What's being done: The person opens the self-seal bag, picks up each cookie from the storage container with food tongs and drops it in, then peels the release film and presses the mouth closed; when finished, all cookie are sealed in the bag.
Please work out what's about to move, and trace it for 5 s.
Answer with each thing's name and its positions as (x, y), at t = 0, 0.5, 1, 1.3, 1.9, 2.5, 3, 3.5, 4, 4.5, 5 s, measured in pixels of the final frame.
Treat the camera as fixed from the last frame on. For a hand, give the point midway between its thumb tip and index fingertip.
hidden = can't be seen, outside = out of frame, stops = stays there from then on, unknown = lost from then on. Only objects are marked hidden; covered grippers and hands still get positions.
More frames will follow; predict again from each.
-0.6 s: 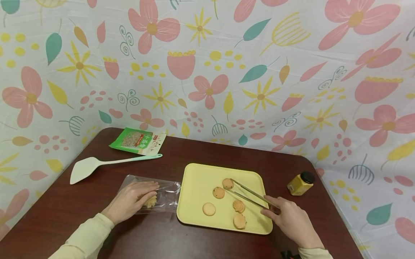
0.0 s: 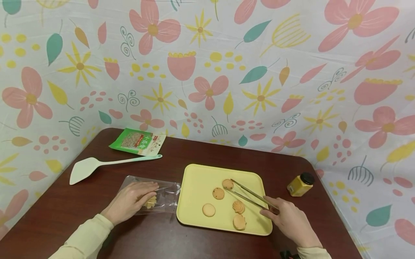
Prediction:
metal food tongs: (250, 196) (250, 196) (251, 196) (251, 194) (240, 192) (225, 193) (213, 196) (202, 201) (192, 202) (185, 199) (179, 198)
round golden cookie with dark chips: (228, 184) (228, 184) (229, 184) (228, 182) (216, 180) (199, 184) (187, 189) (174, 195) (165, 198) (158, 197) hidden
right hand: (267, 205) (267, 205) (269, 204) (269, 202) (258, 200) (245, 201) (234, 203) (221, 206) (212, 206) (203, 202) (195, 200)

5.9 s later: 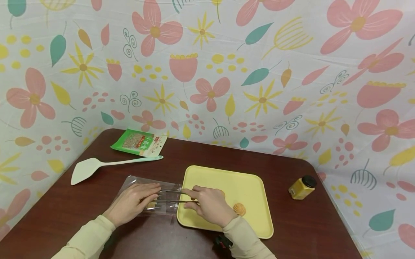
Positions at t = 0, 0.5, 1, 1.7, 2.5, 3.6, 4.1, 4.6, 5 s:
metal food tongs: (172, 196) (172, 196) (174, 198) (192, 203) (225, 204) (247, 205) (245, 206) stops
right hand: (188, 199) (187, 198) (190, 200) (210, 206) (243, 209) (265, 214) (263, 214) stops

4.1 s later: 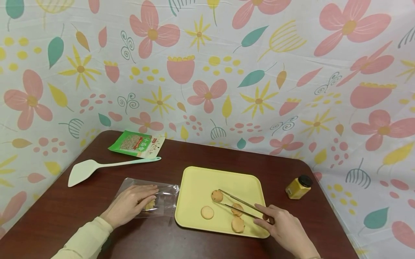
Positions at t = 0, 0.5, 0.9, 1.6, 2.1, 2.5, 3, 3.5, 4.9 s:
metal food tongs: (242, 206) (241, 206) (241, 205) (240, 203) (236, 201) (228, 201) (216, 204) (204, 204) (181, 203)
round brown chocolate chip cookie: (217, 196) (217, 196) (217, 195) (216, 193) (212, 190) (203, 192) (189, 195) (176, 198) (152, 200)
right hand: (260, 214) (259, 214) (258, 214) (258, 210) (254, 209) (246, 208) (234, 209) (221, 209) (195, 206)

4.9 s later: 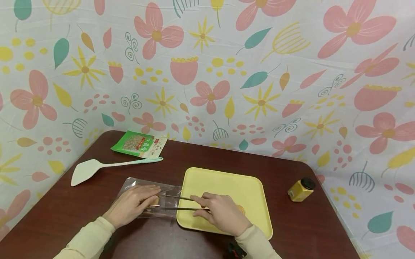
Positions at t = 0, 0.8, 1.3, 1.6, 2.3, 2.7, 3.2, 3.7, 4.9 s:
metal food tongs: (183, 204) (175, 201) (171, 200) (169, 200) (167, 199) (167, 199) (174, 201) (192, 202) (242, 214)
right hand: (197, 207) (190, 202) (186, 201) (184, 200) (180, 200) (180, 200) (189, 202) (210, 205) (260, 221)

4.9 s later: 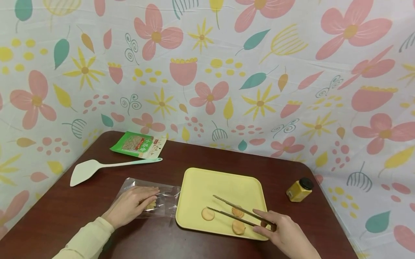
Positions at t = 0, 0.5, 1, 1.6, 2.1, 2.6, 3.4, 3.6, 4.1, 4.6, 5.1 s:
metal food tongs: (241, 214) (237, 218) (237, 220) (236, 220) (235, 219) (235, 219) (233, 215) (228, 212) (211, 208) (197, 203) (185, 201)
round plain pale cookie: (208, 214) (208, 214) (208, 214) (208, 214) (208, 213) (208, 212) (205, 208) (199, 205) (182, 205) (168, 201) (155, 201)
right hand: (259, 221) (257, 222) (256, 220) (255, 222) (256, 231) (256, 229) (253, 223) (247, 220) (231, 213) (217, 207) (204, 204)

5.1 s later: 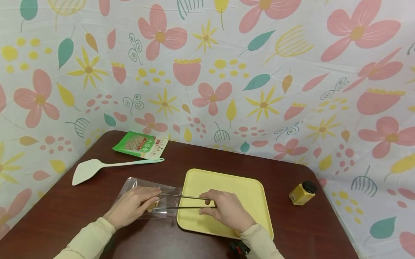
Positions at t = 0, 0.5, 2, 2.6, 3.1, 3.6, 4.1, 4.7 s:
metal food tongs: (186, 202) (179, 201) (171, 200) (170, 202) (175, 204) (189, 206) (207, 205) (237, 203)
right hand: (206, 206) (198, 203) (188, 203) (188, 204) (193, 206) (209, 209) (227, 211) (258, 212)

